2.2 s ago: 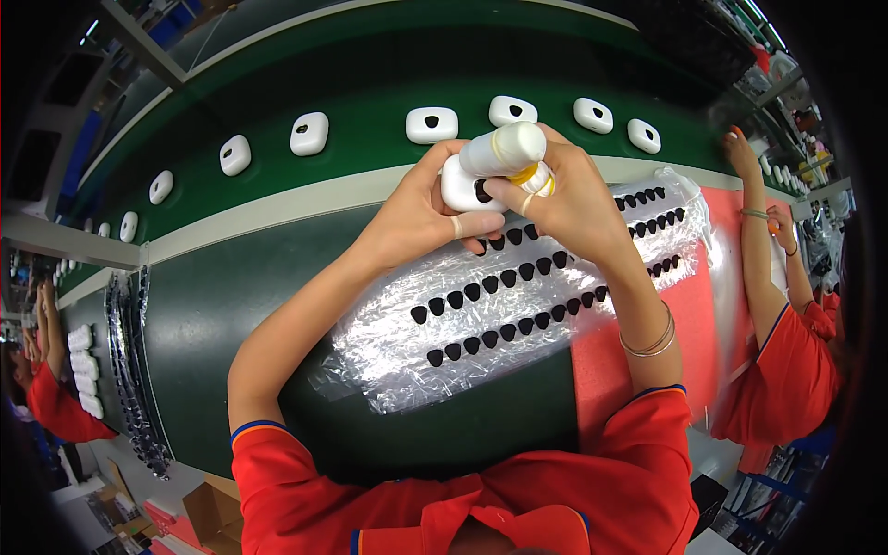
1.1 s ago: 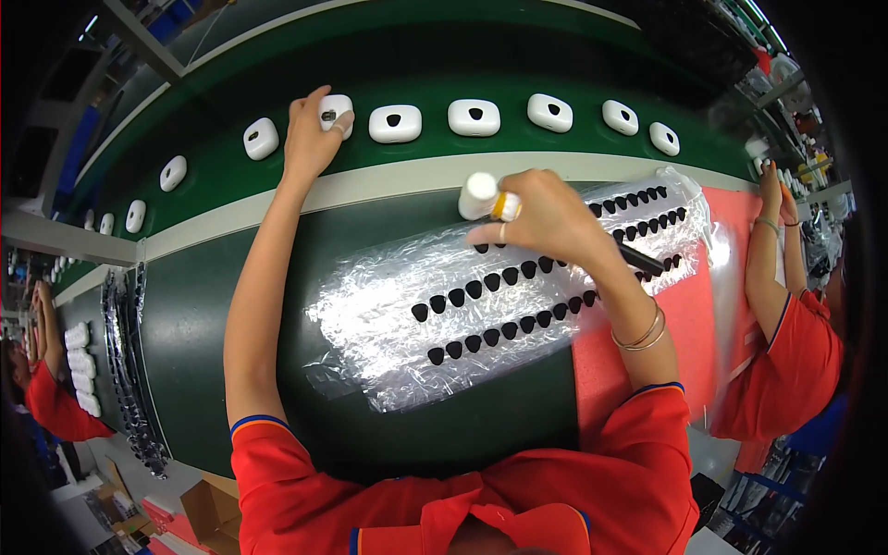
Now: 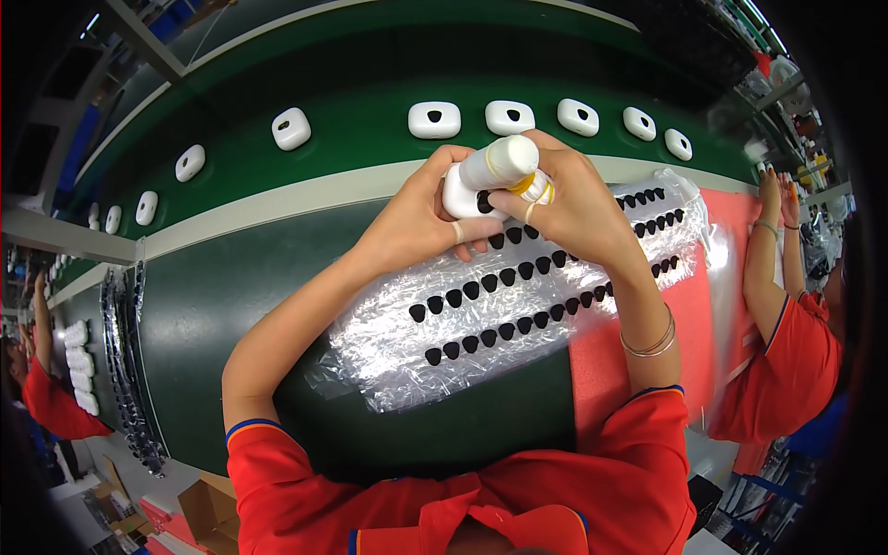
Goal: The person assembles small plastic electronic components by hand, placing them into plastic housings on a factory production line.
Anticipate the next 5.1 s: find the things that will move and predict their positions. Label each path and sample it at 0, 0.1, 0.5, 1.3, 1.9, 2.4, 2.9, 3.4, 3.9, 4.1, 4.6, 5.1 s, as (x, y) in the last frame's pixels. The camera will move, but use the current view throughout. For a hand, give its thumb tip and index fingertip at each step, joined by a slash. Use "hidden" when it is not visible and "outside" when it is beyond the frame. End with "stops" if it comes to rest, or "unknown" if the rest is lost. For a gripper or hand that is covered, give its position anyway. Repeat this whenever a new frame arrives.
white-headed mallet with black handle: (519, 176) (517, 173) (499, 175) (513, 211) (525, 171) (510, 180) (554, 167) (529, 191) (529, 175) (529, 176) (504, 174) (552, 183)
white plastic housing: (472, 191) (465, 184) (445, 176) (503, 114) stops
white plastic housing: (290, 128) (290, 128) (290, 128) (332, 110) (474, 187) (443, 172) (344, 124) (389, 113) stops
white plastic housing: (189, 162) (189, 162) (189, 162) (189, 162) (189, 162) (189, 162) (189, 162) (299, 110) (477, 193) (476, 192) (442, 173) (334, 131)
small black plastic cap: (484, 201) (478, 193) (474, 166) (466, 110) stops
small black plastic cap: hidden hidden hidden hidden (484, 194) (405, 151) (340, 122) (386, 108) stops
small black plastic cap: hidden hidden hidden hidden hidden hidden hidden (517, 218) (483, 196) (484, 198) (409, 161) (330, 130)
left hand: (497, 222)/(486, 168) (493, 214)/(480, 162) (479, 195)/(467, 152) (352, 99)/(318, 95) (503, 217)/(484, 154) (477, 199)/(468, 150) (345, 122)/(317, 101) (319, 124)/(295, 99) (504, 229)/(486, 159) (507, 227)/(487, 159) (481, 195)/(464, 145) (296, 137)/(261, 111)
right hand: (498, 202)/(499, 171) (492, 200)/(493, 158) (483, 190)/(480, 143) (500, 233)/(511, 211) (499, 187)/(500, 154) (486, 201)/(490, 142) (526, 190)/(535, 166) (517, 219)/(522, 199) (496, 190)/(501, 154) (496, 200)/(501, 160) (487, 194)/(483, 149) (540, 211)/(550, 193)

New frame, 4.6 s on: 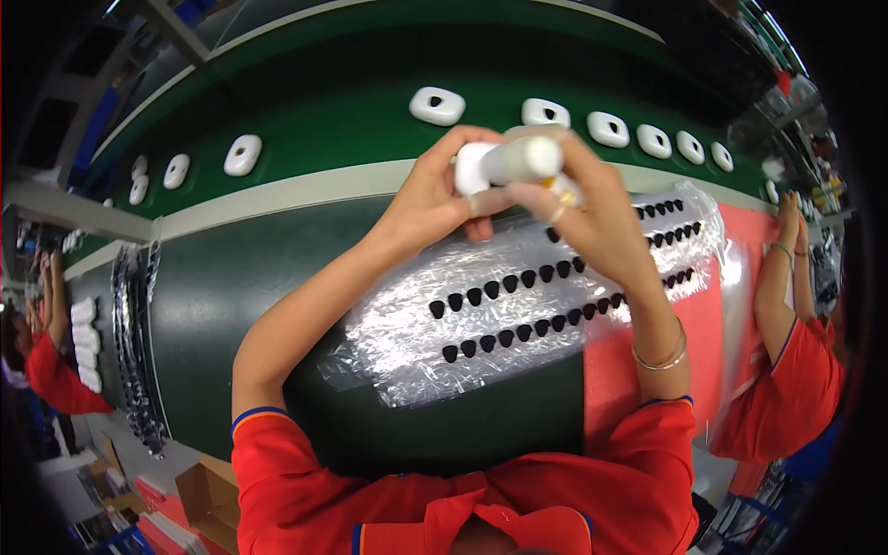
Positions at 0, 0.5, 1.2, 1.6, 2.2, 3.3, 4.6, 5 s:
white-headed mallet with black handle: (538, 175) (580, 190) (567, 178) (545, 195) (566, 173) (584, 183) (594, 174) (588, 145)
white plastic housing: (477, 169) (485, 119) stops
white plastic housing: (243, 154) (243, 154) (505, 187) (520, 203) (471, 154) (375, 120) stops
white plastic housing: (176, 171) (176, 171) (176, 171) (176, 171) (176, 171) (451, 156) (362, 110) (353, 117)
small black plastic cap: (503, 161) (481, 114) stops
small black plastic cap: hidden hidden (532, 193) (520, 211) (472, 160) (376, 115) stops
small black plastic cap: hidden hidden hidden hidden hidden (529, 197) (362, 108) (352, 113)
left hand: (513, 194)/(498, 145) (327, 126)/(293, 97) (495, 224)/(494, 157) (517, 239)/(514, 175) (477, 177)/(464, 132) (464, 193)/(452, 127) (367, 113)/(335, 100) (499, 304)/(510, 238)
right hand: (520, 193)/(519, 149) (567, 216)/(577, 199) (525, 196)/(532, 165) (519, 215)/(523, 177) (534, 198)/(537, 146) (543, 193)/(545, 161) (570, 175)/(563, 126) (563, 157)/(564, 124)

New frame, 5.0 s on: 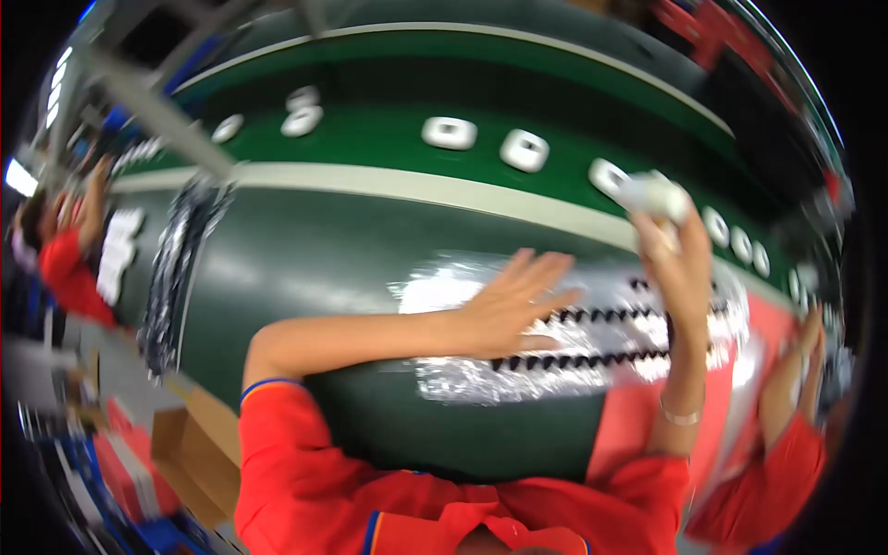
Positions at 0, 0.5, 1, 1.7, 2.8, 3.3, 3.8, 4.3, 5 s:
white-headed mallet with black handle: (660, 215) (600, 261) (624, 252) (637, 243) (665, 232) (619, 267) (660, 229) (633, 244) (666, 231)
clear plastic sheet with rows of black caps: (562, 333) (540, 335) stops
white plastic housing: (301, 122) (301, 122) (336, 113) (645, 239) (501, 139) (570, 151) stops
white plastic housing: (302, 99) (302, 99) (302, 99) (302, 99) (302, 99) (395, 94) (666, 221) (662, 235) (539, 142)
small black plastic cap: hidden hidden hidden (629, 247) (506, 135) (570, 147) stops
small black plastic cap: hidden hidden hidden hidden hidden hidden (677, 232) (661, 244) (543, 143)
left hand: (548, 334)/(574, 278) (488, 341)/(516, 290) (361, 118)/(318, 107) (595, 271)/(607, 212) (485, 147)/(463, 121) (388, 85)/(374, 72) (603, 251)/(601, 201) (611, 272)/(612, 223) (534, 161)/(510, 135)
right hand: (640, 219)/(645, 193) (586, 282)/(606, 268) (606, 269)/(609, 255) (617, 252)/(624, 226) (639, 238)/(656, 198) (615, 287)/(629, 272) (633, 237)/(635, 216) (614, 251)/(620, 226) (643, 235)/(652, 206)

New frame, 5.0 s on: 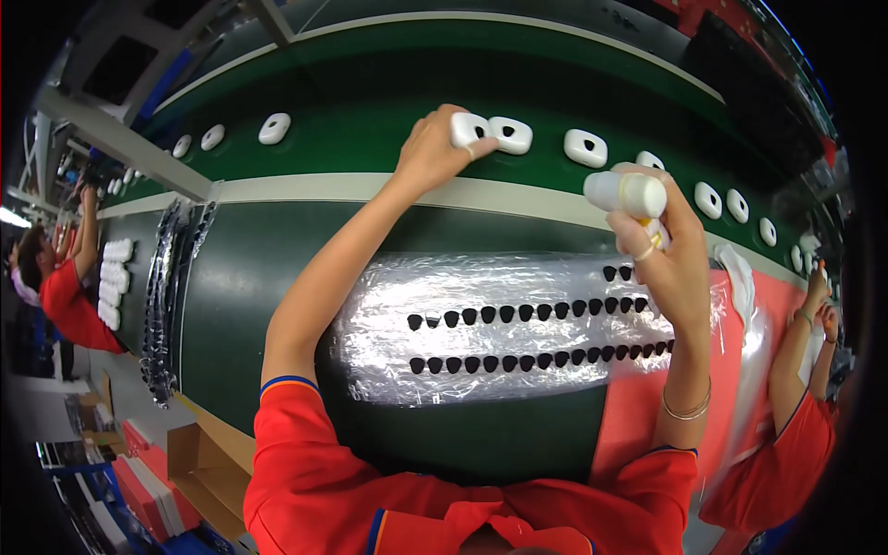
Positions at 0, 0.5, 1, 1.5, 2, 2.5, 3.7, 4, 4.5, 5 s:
white-headed mallet with black handle: (637, 211) (620, 231) (637, 209) (605, 225) (584, 231) (646, 229) (631, 219) (601, 224) (628, 211) (654, 202)
white plastic housing: (472, 132) (608, 140) stops
white plastic housing: (273, 128) (279, 125) (526, 168) (602, 228) (561, 213) (453, 131) (521, 132) stops
white plastic housing: (212, 137) (212, 137) (212, 137) (212, 137) (212, 137) (212, 137) (490, 149) (613, 214) (582, 203) (502, 138)
small black plastic cap: (479, 132) (582, 132) stops
small black plastic cap: hidden hidden (616, 223) (589, 236) (499, 161) (449, 128) (520, 129) stops
small black plastic cap: hidden hidden hidden hidden hidden hidden (588, 223) (585, 229) (567, 212) (505, 137)
left hand: (494, 147)/(468, 121) (303, 120)/(276, 110) (519, 197)/(512, 139) (581, 265)/(578, 204) (563, 240)/(562, 195) (457, 135)/(428, 113) (500, 189)/(489, 141) (584, 262)/(580, 202) (569, 233)/(565, 190) (506, 155)/(484, 124)
right hand: (609, 219)/(620, 184) (607, 259)/(624, 242) (612, 228)/(616, 210) (581, 239)/(586, 210) (566, 244)/(572, 203) (622, 244)/(636, 219) (599, 233)/(606, 211) (584, 239)/(587, 214) (596, 222)/(616, 164) (670, 167)/(616, 181)

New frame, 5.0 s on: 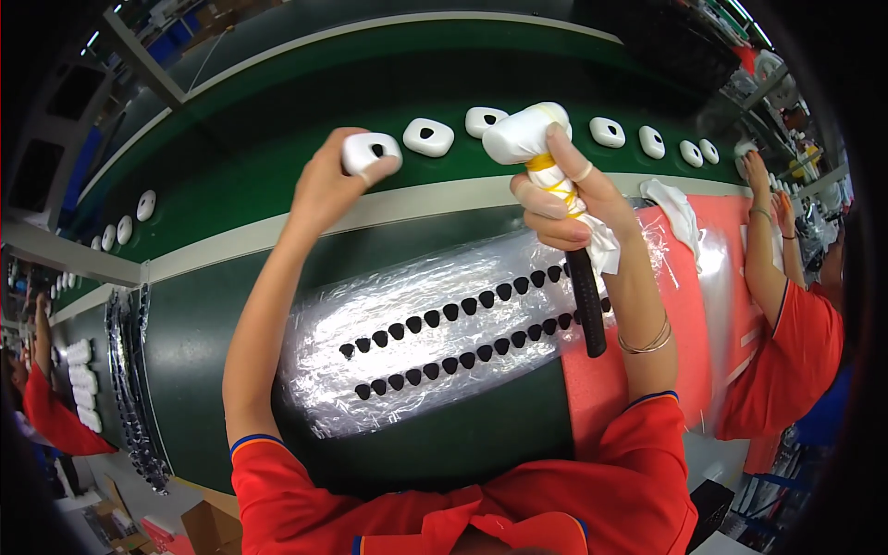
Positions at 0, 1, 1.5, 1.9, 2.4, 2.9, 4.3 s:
white-headed mallet with black handle: (547, 169) (531, 185) (522, 202) (527, 178) (545, 195) (558, 187) (594, 147)
clear plastic sheet with rows of black caps: (466, 325) (470, 311) (476, 301) (473, 301) (456, 322) stops
white plastic housing: (370, 154) (411, 160) stops
white plastic housing: (146, 205) (146, 205) (146, 205) (146, 205) (146, 205) (146, 205) (500, 126)
small black plastic cap: (377, 150) (411, 158) stops
left hand: (392, 164)/(366, 138) (474, 300)/(475, 250) (458, 297)/(464, 249) (462, 297)/(464, 249) (468, 298)/(472, 250) (478, 291)/(469, 240) (512, 164)/(497, 103)
right hand: (556, 126)/(499, 160) (500, 210)/(503, 169) (505, 253)/(499, 177) (514, 220)/(525, 189) (542, 231)/(553, 216) (559, 210)/(557, 202) (557, 155)/(558, 129)

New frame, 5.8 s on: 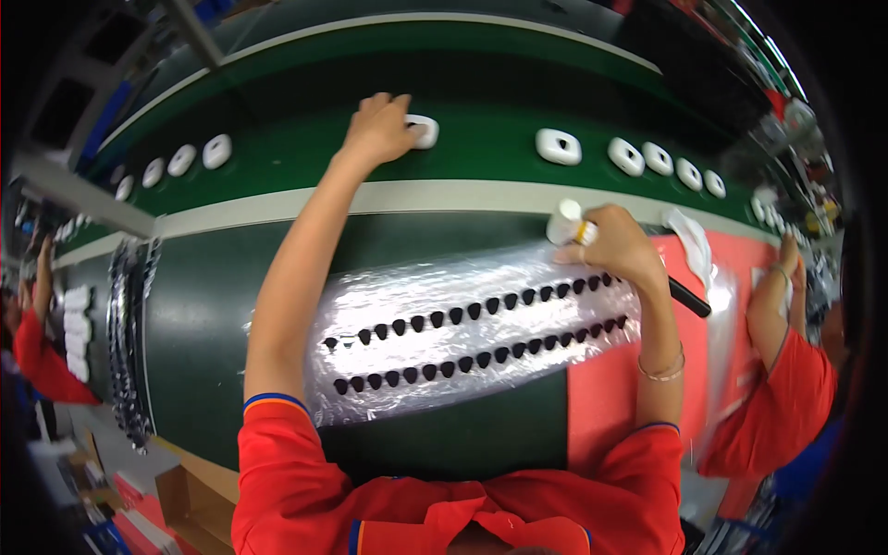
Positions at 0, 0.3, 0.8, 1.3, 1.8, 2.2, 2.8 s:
white-headed mallet with black handle: (581, 232) (609, 220) (600, 219) (576, 224) (593, 226) (606, 215) (613, 215)
white plastic housing: (419, 132) (449, 131) stops
white plastic housing: (216, 151) (216, 151) (442, 139) (562, 226) (526, 215) (466, 172) (400, 131)
small black plastic cap: hidden hidden (559, 230) (553, 235) (523, 228) (470, 176) (401, 126)
left hand: (426, 127)/(406, 97) (295, 121)/(257, 90) (431, 174)/(428, 121) (532, 260)/(540, 194) (527, 249)/(525, 195) (474, 191)/(460, 153) (263, 130)/(220, 121)
right hand: (570, 254)/(585, 241) (592, 241)/(592, 225) (566, 233)/(573, 209) (554, 237)/(563, 202) (551, 240)/(567, 181) (573, 229)/(584, 192) (599, 232)/(601, 218)

